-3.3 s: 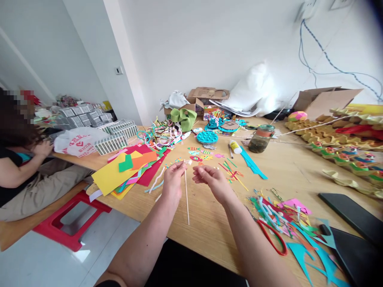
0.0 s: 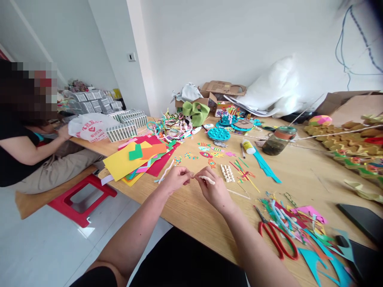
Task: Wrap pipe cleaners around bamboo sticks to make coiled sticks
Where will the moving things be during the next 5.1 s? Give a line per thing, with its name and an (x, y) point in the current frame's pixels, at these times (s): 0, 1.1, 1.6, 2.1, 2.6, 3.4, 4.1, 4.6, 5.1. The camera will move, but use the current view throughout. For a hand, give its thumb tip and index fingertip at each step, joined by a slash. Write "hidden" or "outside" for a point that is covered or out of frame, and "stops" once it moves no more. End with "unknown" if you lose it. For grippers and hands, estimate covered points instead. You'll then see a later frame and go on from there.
bamboo stick: (224, 188) (225, 181) (224, 185) (216, 164) (232, 163) (228, 164) (226, 162) (228, 159) (229, 163)
white pipe cleaner: (205, 178) (208, 180) (203, 189) (201, 179) (211, 167) (207, 169) stops
left hand: (195, 174)/(194, 178) (194, 175)/(193, 176) (196, 175)/(193, 176) (189, 167)/(192, 166) (205, 167)/(208, 166) (203, 170)/(205, 170) (206, 170)/(205, 175) (207, 173)/(206, 166) (203, 171)/(206, 172)
right hand: (199, 177)/(195, 179) (201, 176)/(197, 178) (200, 182)/(194, 181) (211, 169)/(207, 164) (210, 168)/(208, 170) (207, 169)/(205, 169) (207, 169)/(207, 173) (208, 168)/(209, 172) (205, 170)/(205, 173)

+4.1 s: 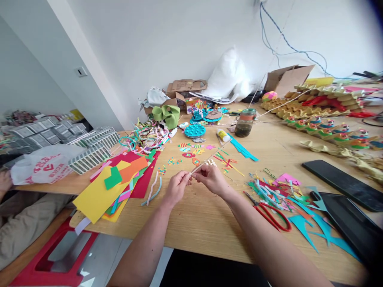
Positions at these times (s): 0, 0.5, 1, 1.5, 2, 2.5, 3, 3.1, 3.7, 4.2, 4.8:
left hand: (190, 175)/(192, 180) (193, 178)/(190, 169) (188, 176)/(191, 176) (188, 177)/(191, 175) (190, 177)/(193, 179) (192, 178)/(192, 174) (189, 177)/(191, 174) (189, 177)/(191, 173) (191, 178)/(193, 179) (191, 180)/(192, 182) (190, 178)/(191, 178)

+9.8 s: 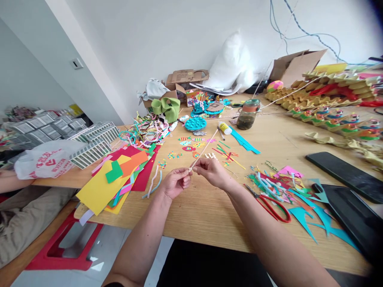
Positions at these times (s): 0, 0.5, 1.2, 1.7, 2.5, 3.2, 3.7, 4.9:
left hand: (189, 173)/(190, 175) (192, 171)/(192, 171) (190, 174)/(191, 176) (195, 173)/(192, 168) (192, 171)/(192, 173) (192, 173)/(192, 171) (188, 171)/(190, 171) (194, 173)/(191, 169)

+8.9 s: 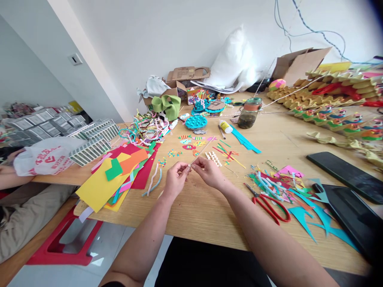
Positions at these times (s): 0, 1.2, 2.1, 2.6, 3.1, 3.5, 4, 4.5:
bamboo stick: (202, 151) (197, 152) (197, 154) (195, 152) stops

